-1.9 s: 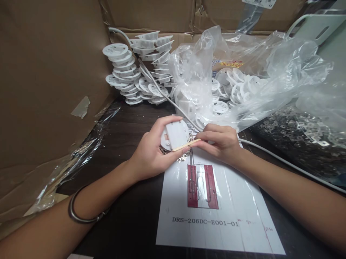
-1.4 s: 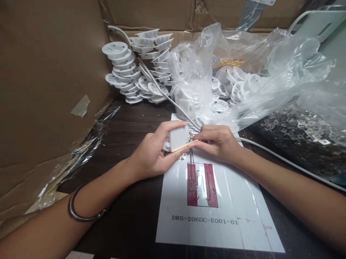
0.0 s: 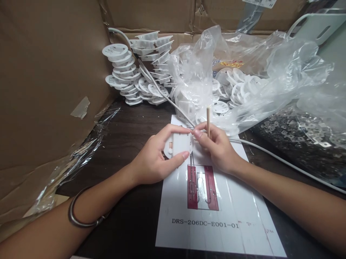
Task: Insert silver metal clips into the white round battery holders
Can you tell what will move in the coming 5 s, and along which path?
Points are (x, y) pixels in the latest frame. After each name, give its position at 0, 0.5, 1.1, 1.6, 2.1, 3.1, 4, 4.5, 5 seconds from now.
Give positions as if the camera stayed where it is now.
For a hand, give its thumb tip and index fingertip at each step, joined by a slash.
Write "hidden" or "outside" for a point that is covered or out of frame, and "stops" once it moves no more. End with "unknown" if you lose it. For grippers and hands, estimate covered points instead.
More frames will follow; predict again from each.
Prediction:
white round battery holder: (180, 145) (180, 140) (183, 138) (172, 122) outside (119, 41) (106, 50) stops
white round battery holder: (220, 108) (220, 108) (220, 108) (220, 108) (220, 108) (220, 108) (217, 107) (225, 79) (169, 117)
thin wooden stick: (209, 126) (218, 132) (222, 127) (215, 126) (209, 128) (226, 77) (214, 85) (235, 54) (214, 116)
left hand: (187, 154)/(189, 133) (180, 134)/(180, 118) (186, 152)/(183, 118) (172, 134)/(171, 108) (133, 6)/outside (133, 45)/(115, 28) (144, 83)/(137, 68) (179, 117)/(179, 117) (172, 118)/(173, 119)
right hand: (194, 132)/(198, 140) (188, 143)/(191, 140) (193, 138)/(189, 127) (192, 135)/(189, 123) (194, 128)/(189, 128) (224, 95)/(216, 89) (214, 107)/(213, 101) (234, 77)/(230, 73) (185, 116)/(182, 118)

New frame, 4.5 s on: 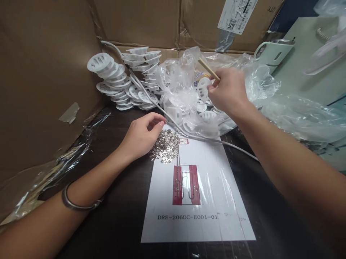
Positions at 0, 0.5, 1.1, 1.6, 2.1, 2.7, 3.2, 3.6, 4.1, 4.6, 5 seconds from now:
white round battery holder: (205, 90) (156, 123) (151, 118) (154, 119) (162, 124) (167, 121) (167, 125) (169, 126) (170, 128) stops
thin wooden stick: (211, 71) (194, 121) (183, 152) (180, 152) (196, 135) (206, 129) (210, 125) (210, 123) (204, 122) (200, 123) (201, 123)
small silver metal clip: hidden hidden hidden (167, 147) (171, 133) (178, 127) (181, 123) (179, 122) (176, 125) stops
left hand: (165, 122)/(166, 122) (158, 123)/(160, 124) (151, 115)/(151, 111) (153, 118)/(154, 112) (161, 122)/(162, 117) (176, 132)/(167, 115) (175, 133)/(164, 122) (177, 137)/(167, 119) (175, 137)/(171, 119) (172, 133)/(173, 121) (173, 132)/(177, 122)
right hand: (212, 88)/(209, 86) (169, 122)/(168, 123) (169, 149)/(166, 149) (170, 148)/(169, 149) (173, 135)/(171, 133) (178, 130)/(179, 126) (181, 126)/(181, 120) (180, 125)/(181, 124) (177, 126)/(179, 128) (175, 126)/(180, 131) (175, 126)/(180, 132)

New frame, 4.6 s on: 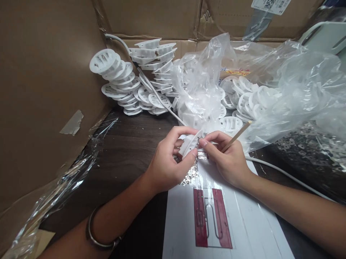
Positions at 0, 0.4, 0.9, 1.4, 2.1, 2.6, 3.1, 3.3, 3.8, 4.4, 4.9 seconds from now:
white round battery holder: (190, 144) (191, 144) (191, 143) (187, 143) (186, 147) (186, 152) (187, 149) (188, 149) (177, 143) stops
thin wooden stick: (234, 139) (235, 139) (234, 139) (235, 139) (233, 146) (235, 148) (232, 150) (233, 151) (209, 146) (206, 147) (202, 150)
small silver metal clip: (198, 140) (199, 141) (199, 141) (197, 141) (198, 146) (199, 152) (198, 148) (198, 148) hidden hidden hidden
left hand: (196, 151)/(197, 136) (197, 148)/(201, 135) (199, 147)/(201, 137) (197, 145)/(196, 147) (197, 150)/(199, 149) (200, 154)/(206, 144) (198, 150)/(203, 149) (199, 151)/(203, 151) (198, 142)/(197, 142) (196, 145)/(199, 144) (193, 144)/(200, 138)
right hand: (199, 141)/(203, 146) (200, 142)/(204, 147) (200, 141)/(205, 147) (199, 142)/(200, 147) (197, 151)/(199, 154) (202, 154)/(204, 159) (197, 151)/(199, 154) (197, 151)/(199, 154) (212, 153)/(195, 160) (210, 151)/(197, 152) (204, 154)/(190, 148)

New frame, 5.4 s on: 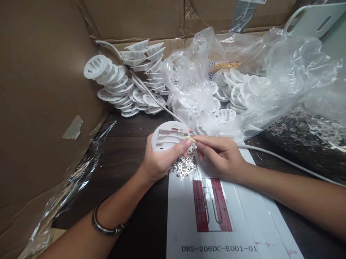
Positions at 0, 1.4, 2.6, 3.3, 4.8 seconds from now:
white round battery holder: (170, 139) (171, 139) (172, 137) (176, 139) (183, 143)
thin wooden stick: (195, 141) (194, 139) (233, 136) (226, 135) (225, 131)
left hand: (193, 139)/(193, 135) (192, 133)/(191, 137) (183, 134)/(186, 138) (189, 136)/(190, 131) (202, 152)/(189, 125)
right hand: (197, 147)/(181, 141) (196, 142)/(181, 140) (207, 135)/(211, 141) (204, 132)/(198, 136) (203, 128)/(199, 137)

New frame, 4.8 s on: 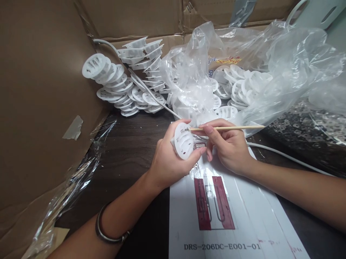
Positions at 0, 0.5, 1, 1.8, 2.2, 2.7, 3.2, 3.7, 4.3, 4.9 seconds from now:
left hand: (203, 150)/(189, 123) (202, 149)/(192, 125) (200, 148)/(193, 126) (200, 146)/(193, 127) (199, 147)/(193, 127) (196, 148)/(194, 128) (195, 144)/(191, 126) (195, 145)/(191, 127) (195, 146)/(190, 128) (198, 146)/(193, 129)
right hand: (204, 125)/(200, 135) (201, 126)/(197, 137) (204, 124)/(197, 133) (204, 125)/(197, 132) (201, 126)/(196, 132) (200, 127)/(197, 133) (201, 126)/(195, 136) (202, 126)/(196, 137) (200, 128)/(195, 138) (199, 131)/(197, 145)

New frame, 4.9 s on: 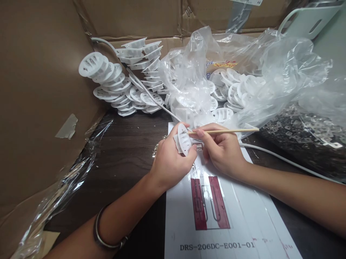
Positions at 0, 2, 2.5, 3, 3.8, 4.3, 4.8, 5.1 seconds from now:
white round battery holder: (183, 140) (171, 133) (173, 132) (174, 133) (174, 134) (176, 134) (179, 134) (182, 135)
thin wooden stick: (223, 131) hidden hidden (222, 141) (224, 142) (224, 143) (224, 139) (223, 138)
left hand: (195, 146)/(190, 130) (193, 135)/(183, 117) (196, 139)/(182, 116) (191, 136)/(184, 117) (191, 136)/(184, 119) (191, 138)/(185, 122) (196, 141)/(186, 120) (200, 146)/(189, 120)

